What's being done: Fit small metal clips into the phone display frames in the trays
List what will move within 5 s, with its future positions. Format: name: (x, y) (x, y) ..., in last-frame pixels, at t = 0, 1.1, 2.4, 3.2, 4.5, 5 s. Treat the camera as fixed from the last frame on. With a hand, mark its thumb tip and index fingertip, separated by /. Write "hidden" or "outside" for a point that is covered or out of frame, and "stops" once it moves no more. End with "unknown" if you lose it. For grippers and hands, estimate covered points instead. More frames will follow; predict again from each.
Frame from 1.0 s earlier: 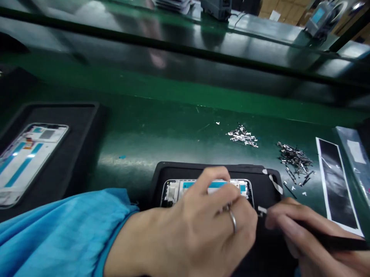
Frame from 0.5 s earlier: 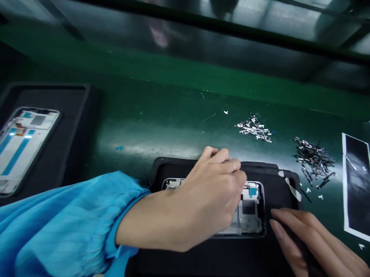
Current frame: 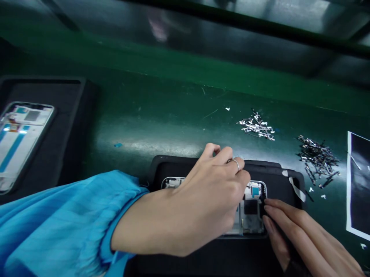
black tweezers: hidden (255, 259) (258, 264) (260, 265) (247, 258) hidden
left hand: (236, 192)/(232, 197) (234, 189)/(233, 195) (236, 190)/(234, 194) (242, 189)/(239, 189) (230, 178)/(227, 190) (222, 178)/(223, 189)

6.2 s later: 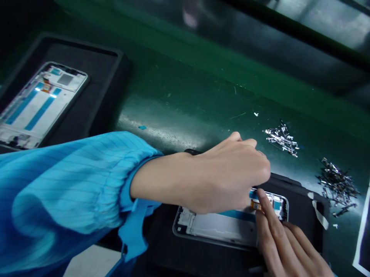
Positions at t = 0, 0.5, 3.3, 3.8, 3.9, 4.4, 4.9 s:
black tweezers: hidden hidden hidden (358, 263) (340, 242) (316, 216) outside
black foam tray with tape scraps: (237, 254) (237, 254) (57, 109) (69, 104) stops
phone display frame with blue strips: (231, 220) (231, 220) outside hidden hidden hidden hidden
left hand: (241, 184)/(234, 190) (246, 181)/(246, 189) outside unknown

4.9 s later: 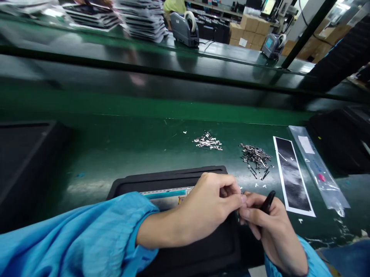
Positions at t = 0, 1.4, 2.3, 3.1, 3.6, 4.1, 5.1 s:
black tweezers: (266, 205) (246, 224) (206, 204) (185, 238) stops
small metal clip: (242, 192) (205, 219) hidden hidden hidden hidden hidden
left hand: (244, 197)/(242, 207) (199, 220)/(199, 235) (178, 184)/(173, 198) (180, 189)/(177, 199) (177, 191)/(175, 200) (180, 191)/(176, 197) (177, 197)/(176, 199)
right hand: (240, 208)/(241, 219) (210, 220)/(214, 228) (201, 197)/(195, 191) (202, 218)/(187, 206) (200, 219)/(188, 210) (202, 218)/(190, 209) (199, 220)/(191, 209)

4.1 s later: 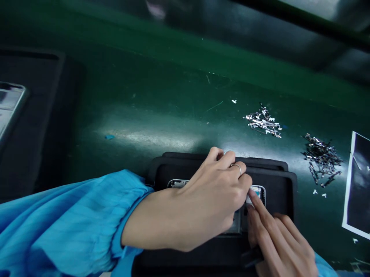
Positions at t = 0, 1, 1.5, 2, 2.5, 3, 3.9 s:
left hand: (237, 191)/(233, 198) (232, 196)/(234, 200) (230, 196)/(234, 199) (232, 193)/(237, 196) (241, 201)/(238, 199) (228, 186)/(227, 195) (217, 183)/(221, 194)
right hand: (268, 234)/(247, 212) (262, 232)/(244, 209) (266, 236)/(246, 209) (266, 235)/(246, 209) (269, 235)/(247, 209) (264, 229)/(247, 208) (264, 227)/(246, 206)

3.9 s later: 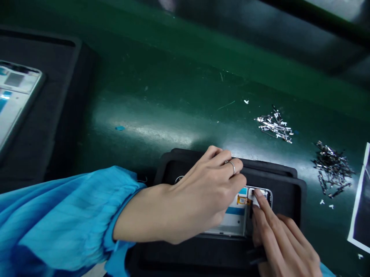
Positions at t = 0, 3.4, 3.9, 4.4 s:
black tweezers: (256, 255) hidden (347, 232) (315, 180)
black foam tray with tape scraps: (34, 115) (27, 117) (21, 106) hidden
phone display frame with blue strips: (231, 215) outside hidden hidden
left hand: (225, 185)/(228, 196) outside unknown

